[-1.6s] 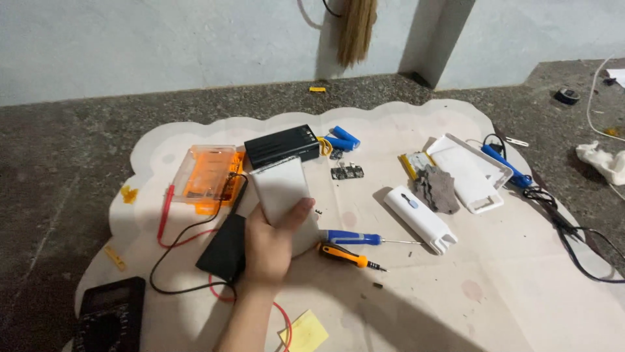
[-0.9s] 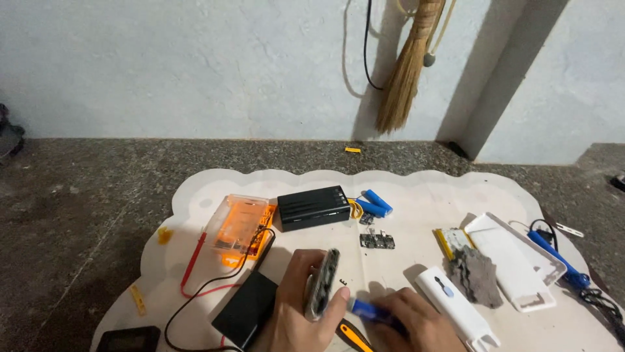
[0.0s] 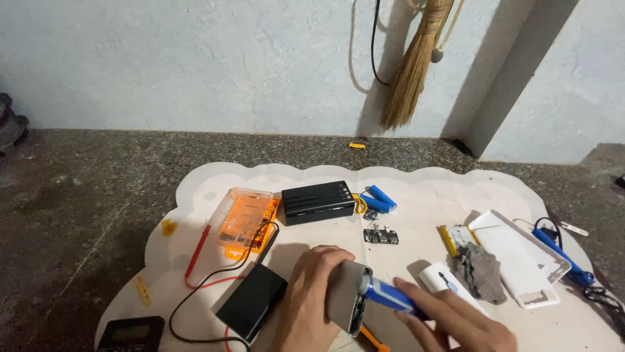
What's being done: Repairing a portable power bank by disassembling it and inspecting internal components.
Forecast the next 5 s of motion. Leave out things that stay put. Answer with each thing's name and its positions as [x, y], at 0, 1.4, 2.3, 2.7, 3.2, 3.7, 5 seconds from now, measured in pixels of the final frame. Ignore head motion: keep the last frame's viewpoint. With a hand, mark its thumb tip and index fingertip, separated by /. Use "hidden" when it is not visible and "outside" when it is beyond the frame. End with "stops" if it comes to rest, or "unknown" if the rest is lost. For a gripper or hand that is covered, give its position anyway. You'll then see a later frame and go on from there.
silver power bank: [348, 296] [332, 275] [343, 270] [361, 270] [449, 243] [441, 233] [436, 239]
blue-handled screwdriver: [395, 298] [393, 315] [423, 305] [436, 285] [506, 268] [484, 268] [430, 292]
small black power bank: [252, 301] [252, 301] [252, 301] [252, 301] [252, 301] [252, 301] [288, 280]
left hand: [354, 310]/[353, 256] [329, 274]/[330, 242] [336, 306]/[338, 238] [347, 290]/[348, 255] [322, 281]/[309, 254] [326, 283]/[311, 257] [297, 302]/[270, 254]
right hand: [406, 316]/[400, 286] [362, 336]/[374, 282] [397, 314]/[387, 298] [415, 292]/[411, 306] [482, 264]/[475, 282] [476, 259]/[447, 267] [436, 272]/[400, 295]

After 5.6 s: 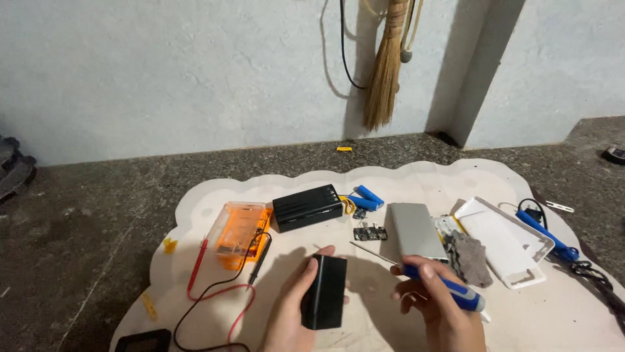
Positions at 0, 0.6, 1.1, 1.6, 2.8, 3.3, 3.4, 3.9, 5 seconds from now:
blue-handled screwdriver: [433, 281] [409, 299] [413, 307] [413, 295] [420, 288] [403, 293] [401, 294] [535, 271] [538, 249]
small black power bank: [324, 291] [296, 278] [292, 269] [283, 271] [350, 277] [350, 296] [350, 297] [281, 275] [166, 292]
plain white casing half: [512, 229] [512, 229] [512, 229] [512, 229] [512, 229] [512, 229] [512, 229] [512, 229] [498, 216]
white casing half with window cutout: [502, 249] [502, 249] [502, 249] [502, 249] [502, 249] [502, 249] [502, 249] [502, 249] [491, 236]
left hand: [310, 261]/[335, 251] [279, 265]/[306, 241] [266, 261]/[296, 248] [257, 263]/[288, 250] [374, 316]/[332, 248] [373, 329]/[354, 275] [372, 327]/[354, 275] [304, 270]/[280, 275] [163, 262]/[145, 282]
right hand: [424, 269]/[404, 263] [394, 296]/[388, 278] [398, 300]/[385, 295] [410, 284]/[389, 269] [388, 285]/[385, 269] [380, 299]/[371, 277] [378, 301]/[370, 279] [498, 247]/[508, 242] [509, 252]/[538, 230]

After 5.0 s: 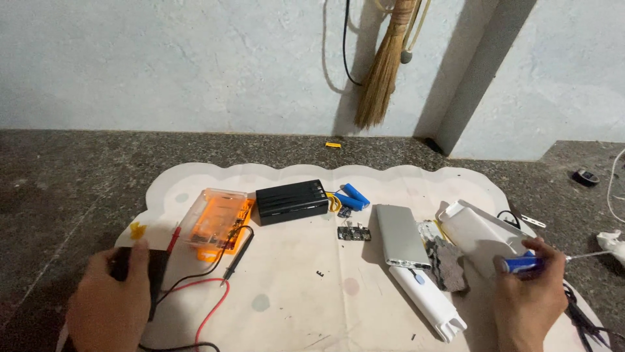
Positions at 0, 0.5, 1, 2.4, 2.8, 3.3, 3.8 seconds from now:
blue-handled screwdriver: [529, 263] [549, 268] [481, 265] [384, 303] [385, 311] [397, 303] [397, 303]
small black power bank: [143, 278] [121, 277] [119, 282] stops
plain white casing half: [490, 228] [509, 229] [385, 261] [260, 271] [271, 277] [280, 262] [281, 261]
white casing half with window cutout: [483, 246] [493, 248] [395, 273] [315, 331] [315, 331] [315, 331] [320, 342]
left hand: [142, 245]/[118, 265] [114, 268]/[90, 253] [247, 250]/[259, 228] [226, 243]/[263, 236] [238, 246]/[276, 246] [279, 247]/[278, 234] [284, 245]/[286, 233]
right hand: [499, 264]/[530, 245] [523, 257]/[559, 257] [449, 269]/[464, 253] [366, 323]/[354, 291] [413, 318]/[368, 299] [379, 299]/[381, 296] [331, 347]/outside

